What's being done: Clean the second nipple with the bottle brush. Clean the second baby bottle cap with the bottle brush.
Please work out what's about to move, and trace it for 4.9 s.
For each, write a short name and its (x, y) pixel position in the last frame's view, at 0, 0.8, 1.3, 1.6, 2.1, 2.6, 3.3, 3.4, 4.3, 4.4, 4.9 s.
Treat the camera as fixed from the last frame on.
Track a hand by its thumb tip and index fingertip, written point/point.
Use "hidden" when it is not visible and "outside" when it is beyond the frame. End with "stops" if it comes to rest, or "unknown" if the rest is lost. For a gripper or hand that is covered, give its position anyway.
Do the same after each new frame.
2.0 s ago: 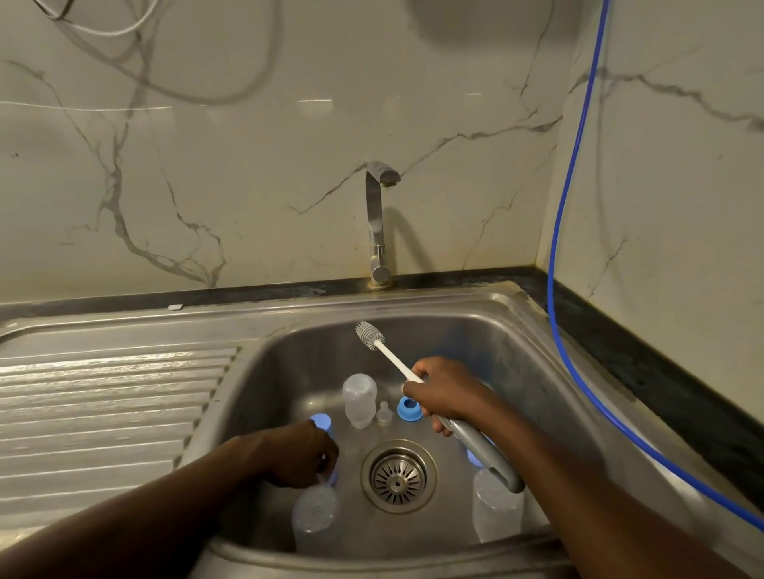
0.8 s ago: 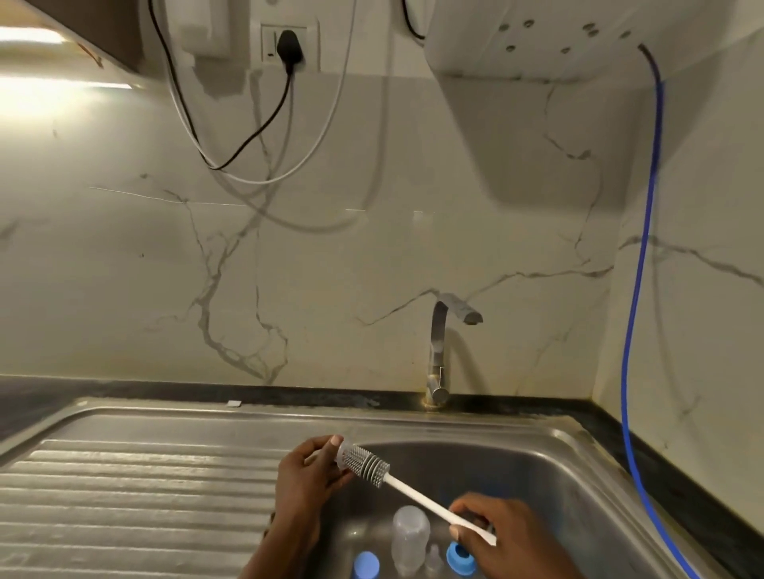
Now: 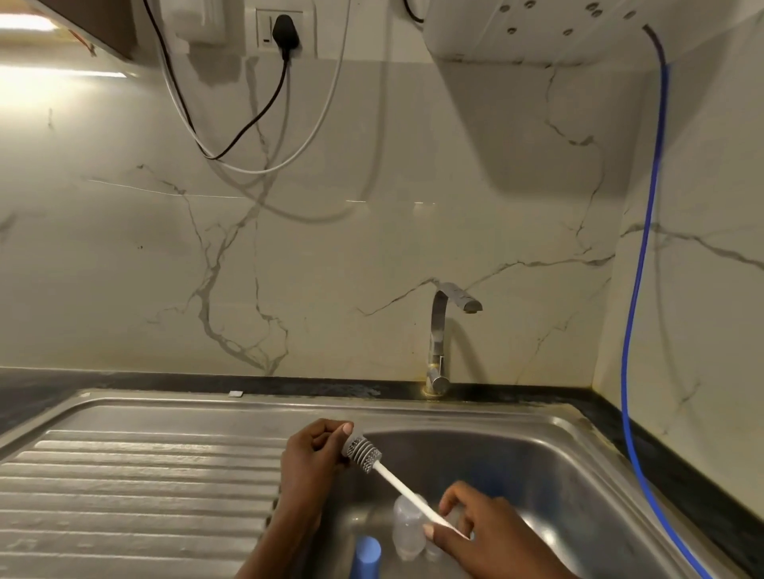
grey and white bottle brush: (444, 524) (451, 500) (459, 539) (450, 507) (431, 499) (440, 500) (433, 524) (439, 534) (477, 482) (481, 481) (475, 483)
clear bottle nipple: (346, 444) (320, 439) (335, 437) (324, 438) (332, 440) (333, 437) (325, 436) (327, 437) (376, 554) outside hidden
left hand: (347, 428)/(353, 434) (323, 418)/(327, 422) (338, 418)/(344, 423) (325, 419)/(330, 425) (332, 420)/(338, 425) (330, 421)/(341, 420) (321, 418)/(332, 415) (320, 415)/(333, 412) (380, 549)/(380, 537) outside/(383, 564) outside
right hand: (418, 522)/(440, 518) (431, 505)/(453, 496) (439, 498)/(436, 552) (433, 502)/(444, 515) (432, 498)/(442, 513) (428, 501)/(440, 508) (424, 496)/(420, 532) (425, 498)/(420, 536) (476, 475)/(475, 503) (479, 471)/(478, 499) (474, 473)/(471, 497)

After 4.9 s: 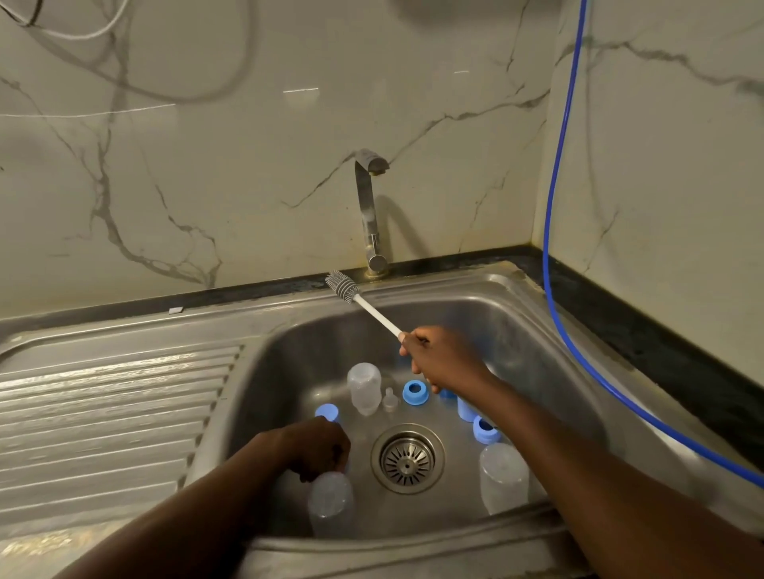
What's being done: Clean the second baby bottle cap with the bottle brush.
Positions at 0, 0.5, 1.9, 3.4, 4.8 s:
grey and white bottle brush: (406, 339) (404, 340) (404, 338) (369, 350) (359, 363)
blue bottle cap ring: (333, 458) (333, 458) (356, 404) (298, 315) (301, 320)
left hand: (323, 469)/(333, 475) (324, 481)/(339, 462) (361, 407)/(354, 389) (284, 313)/(296, 317) (283, 318)/(300, 321)
right hand: (404, 331)/(403, 352) (402, 330)/(401, 349) (399, 330)/(404, 345) (363, 346)/(363, 348) (357, 357)/(358, 373)

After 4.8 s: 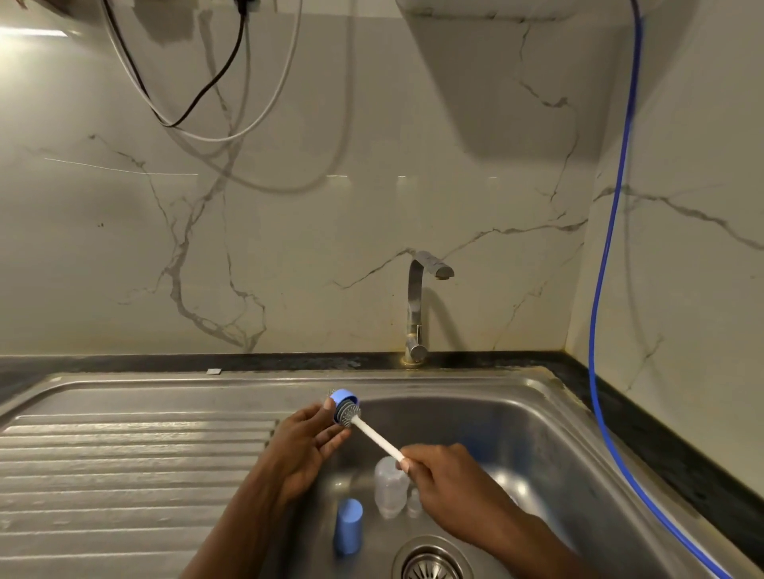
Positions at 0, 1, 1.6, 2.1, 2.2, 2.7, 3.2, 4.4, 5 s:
grey and white bottle brush: (406, 463) (406, 467) (415, 481) (415, 476) (423, 473) (424, 488) (425, 480) (392, 458) (398, 471)
blue bottle cap ring: (344, 404) (340, 386) (343, 396) (341, 390) (340, 384) (345, 400) (344, 392) (321, 401) (306, 401)
left hand: (329, 400)/(341, 405) (330, 399)/(350, 399) (340, 398)/(362, 406) (333, 399)/(354, 395) (340, 398)/(360, 396) (347, 396)/(360, 405) (321, 377)/(356, 396) (324, 401)/(318, 388) (303, 398)/(314, 390)
right hand: (405, 457)/(403, 475) (399, 449)/(383, 469) (398, 452)/(380, 475) (400, 448)/(377, 467) (401, 444)/(380, 464) (406, 460)/(386, 476) (407, 450)/(392, 472) (387, 450)/(373, 444) (383, 458)/(388, 475)

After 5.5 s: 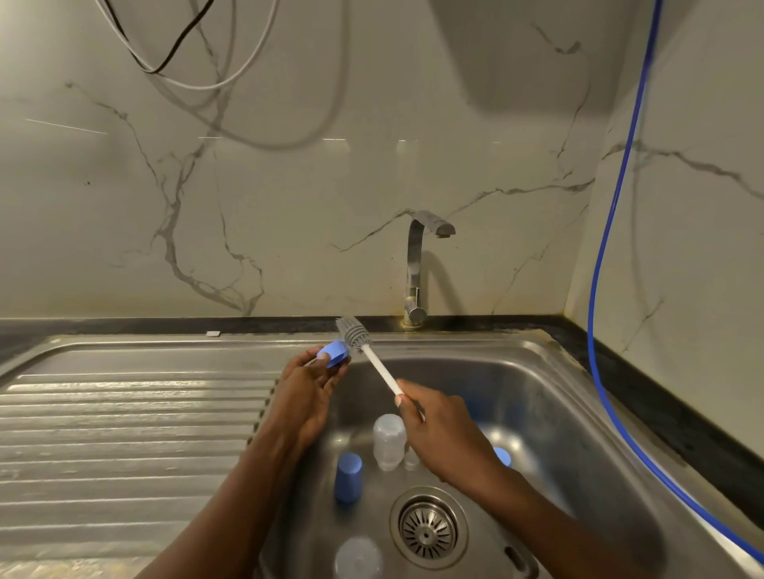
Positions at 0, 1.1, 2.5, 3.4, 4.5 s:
grey and white bottle brush: (408, 402) (403, 411) (408, 413) (402, 419) (403, 419)
blue bottle cap ring: (333, 353) (330, 362) (340, 362) (325, 367) (326, 358)

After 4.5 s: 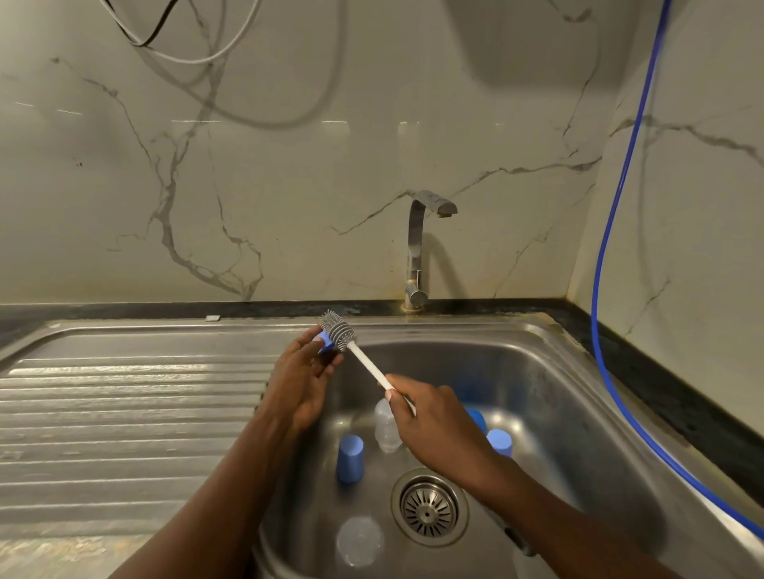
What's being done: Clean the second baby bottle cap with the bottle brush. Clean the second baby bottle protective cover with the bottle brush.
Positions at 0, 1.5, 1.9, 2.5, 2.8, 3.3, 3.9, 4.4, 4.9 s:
grey and white bottle brush: (403, 400) (387, 411) (430, 383) (438, 383) (434, 383) (433, 385) stops
blue bottle cap ring: (326, 340) (323, 340) (336, 354) (364, 405) (366, 442) (366, 490) (349, 501) stops
blue bottle protective cover: (350, 458) (350, 458) (350, 458) (350, 458) (350, 458) hidden hidden (356, 456) (327, 355)
left hand: (321, 339)/(327, 327) (307, 336)/(317, 329) (325, 340)/(336, 333) (373, 413)/(373, 397) (373, 453)/(372, 421) (364, 494)/(383, 477) (353, 493)/(380, 473) (359, 471)/(366, 439) (321, 346)/(319, 339)
right hand: (391, 387)/(390, 402) (372, 398)/(370, 414) (425, 373)/(412, 376) (432, 372)/(419, 371) (429, 372)/(415, 371) (425, 373)/(413, 375) (423, 376)/(411, 377) (422, 377)/(411, 382) (425, 380)/(417, 387)

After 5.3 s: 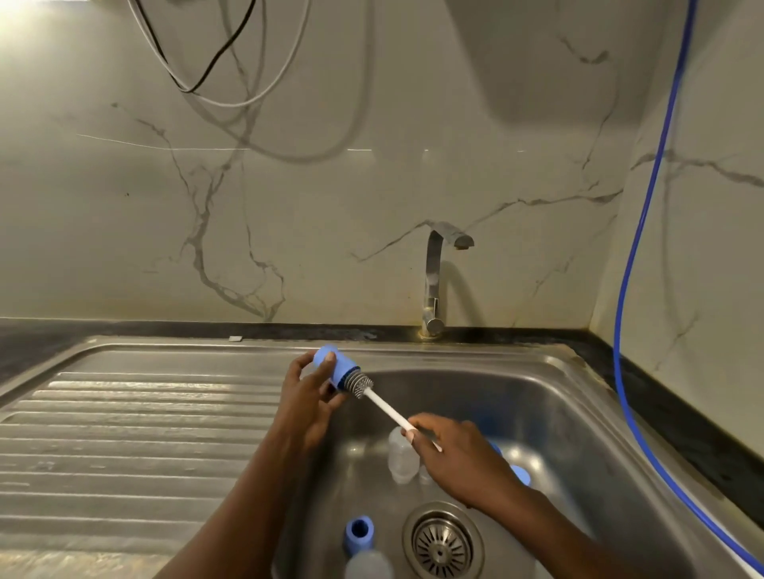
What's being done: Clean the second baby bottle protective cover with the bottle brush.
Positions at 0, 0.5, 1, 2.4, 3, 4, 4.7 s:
grey and white bottle brush: (426, 438) (409, 441) (420, 432) (426, 431) (421, 434) (412, 444) (417, 450)
blue bottle protective cover: (337, 365) (356, 361) (363, 364) (377, 368) (368, 370) (355, 349) (349, 357)
left hand: (331, 357)/(326, 353) (353, 356)/(359, 356) (353, 366)/(362, 364) (360, 360)/(375, 368) (354, 376)/(366, 373) (354, 343)/(372, 350) (335, 347)/(361, 357)
right hand: (409, 428)/(401, 431) (399, 428)/(387, 437) (417, 423)/(410, 434) (422, 419)/(416, 430) (418, 422)/(411, 432) (397, 413)/(371, 422) (402, 424)/(373, 437)

